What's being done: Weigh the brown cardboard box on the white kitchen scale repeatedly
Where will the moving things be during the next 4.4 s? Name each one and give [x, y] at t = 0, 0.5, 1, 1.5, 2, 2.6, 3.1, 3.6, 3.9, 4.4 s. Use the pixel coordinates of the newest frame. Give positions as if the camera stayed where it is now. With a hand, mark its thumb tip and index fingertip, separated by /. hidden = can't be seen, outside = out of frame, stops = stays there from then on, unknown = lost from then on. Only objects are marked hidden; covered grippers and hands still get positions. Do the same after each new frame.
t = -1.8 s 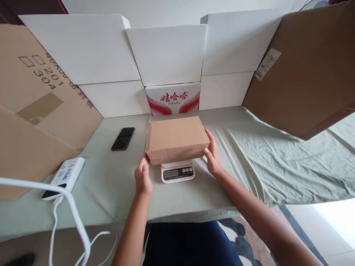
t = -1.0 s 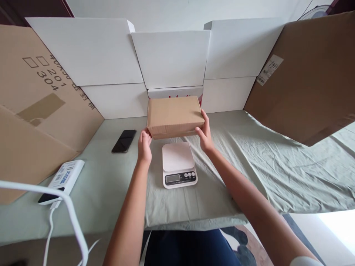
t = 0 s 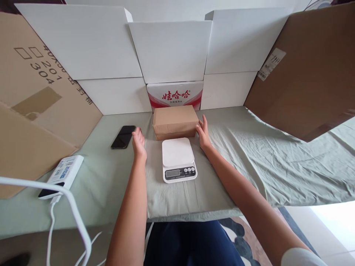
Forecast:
small brown cardboard box: [176, 122] [176, 122] [179, 118] [180, 139] [180, 140] [181, 139] [179, 139] [179, 139] [180, 119] [176, 121]
left hand: [131, 132]/[139, 126] [144, 129]/[153, 127] [154, 135]/[158, 129] [151, 165]/[154, 151] [153, 163]/[153, 151] [152, 163]/[146, 150] [157, 164]/[152, 150] [159, 165]/[153, 150] [148, 141]/[151, 131] [144, 128]/[151, 127]
right hand: [197, 124]/[203, 115] [194, 125]/[199, 116] [194, 132]/[203, 115] [202, 155]/[211, 134] [203, 154]/[210, 134] [208, 151]/[212, 132] [204, 152]/[210, 131] [208, 149]/[206, 131] [202, 133]/[211, 112] [194, 124]/[200, 112]

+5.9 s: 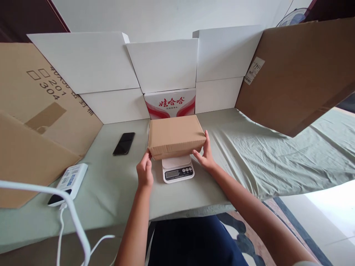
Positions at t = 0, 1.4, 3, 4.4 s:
small brown cardboard box: [176, 137] [175, 142] [175, 142] [171, 124]
left hand: [148, 158]/[151, 147] [140, 161]/[146, 157] unknown
right hand: [192, 150]/[204, 130] [206, 143]/[206, 131] [190, 130]/[196, 119] [190, 138]/[197, 120]

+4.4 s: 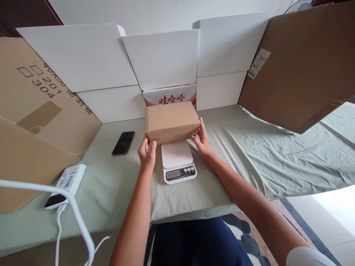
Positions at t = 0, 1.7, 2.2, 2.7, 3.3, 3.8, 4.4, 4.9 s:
small brown cardboard box: [172, 123] [175, 124] [173, 124] [173, 125] [172, 125] [177, 134] [175, 141] [175, 141]
left hand: [154, 141]/[152, 134] [145, 147]/[147, 136] unknown
right hand: [192, 136]/[199, 118] [204, 137]/[205, 121] [191, 129]/[195, 117] [193, 129]/[200, 116] [188, 133]/[194, 118] [198, 147]/[206, 128] [197, 153]/[204, 133] [197, 152]/[207, 132]

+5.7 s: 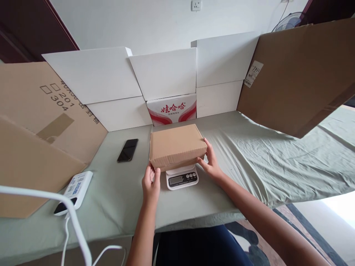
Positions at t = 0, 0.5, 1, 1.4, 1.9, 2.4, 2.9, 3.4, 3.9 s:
small brown cardboard box: [177, 147] [177, 141] [173, 128] [173, 130] [173, 131] [174, 132] [175, 136] [178, 147] [178, 148]
left hand: [158, 168]/[154, 159] [157, 161]/[154, 154] [160, 142]/[156, 138] [160, 144]/[158, 140] [157, 146]/[150, 138] [161, 144]/[160, 143] [157, 154]/[155, 151] [159, 169]/[158, 164] [151, 169]/[143, 161]
right hand: [197, 158]/[203, 139] [198, 152]/[205, 132] [189, 138]/[194, 122] [188, 138]/[191, 123] [191, 139]/[196, 125] [189, 140]/[191, 126] [194, 148]/[201, 130] [199, 162]/[206, 142] [211, 155]/[216, 138]

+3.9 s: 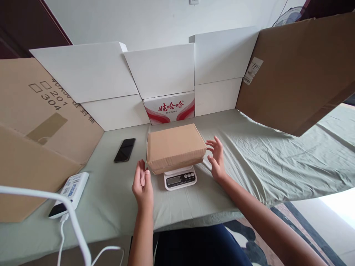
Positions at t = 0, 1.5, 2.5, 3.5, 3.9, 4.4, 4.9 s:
small brown cardboard box: [175, 148] [175, 149] [166, 125] [170, 130] stops
left hand: [148, 170]/[140, 161] [148, 170]/[148, 163] [141, 144]/[145, 140] [124, 145]/[132, 138] [138, 141]/[145, 136] [144, 140]/[150, 138] [148, 143]/[149, 137]
right hand: [209, 155]/[214, 138] [205, 155]/[203, 141] [192, 138]/[194, 120] [208, 128]/[213, 121] [198, 130]/[196, 123] [190, 132]/[190, 123] [188, 136]/[192, 123]

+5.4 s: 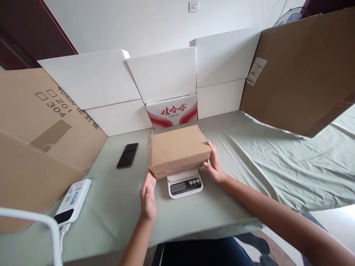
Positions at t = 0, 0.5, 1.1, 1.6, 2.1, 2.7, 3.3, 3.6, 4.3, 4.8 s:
small brown cardboard box: [178, 151] [179, 153] [179, 153] [172, 129] [173, 135] [173, 136] [173, 136] [174, 139] [178, 154] [178, 154]
left hand: [146, 186]/[150, 168] [148, 186]/[150, 169] [147, 184]/[149, 167] [145, 148]/[150, 139] [150, 146]/[155, 142] [146, 146]/[152, 141] [150, 146]/[154, 143] [145, 166]/[147, 153] [148, 188]/[149, 170] [147, 188]/[150, 171]
right hand: [204, 163]/[206, 142] [205, 163]/[206, 143] [207, 162]/[207, 143] [195, 134]/[195, 122] [191, 135]/[191, 128] [193, 135]/[192, 127] [191, 136]/[192, 126] [196, 153]/[200, 133] [206, 167]/[208, 146] [208, 163]/[207, 144]

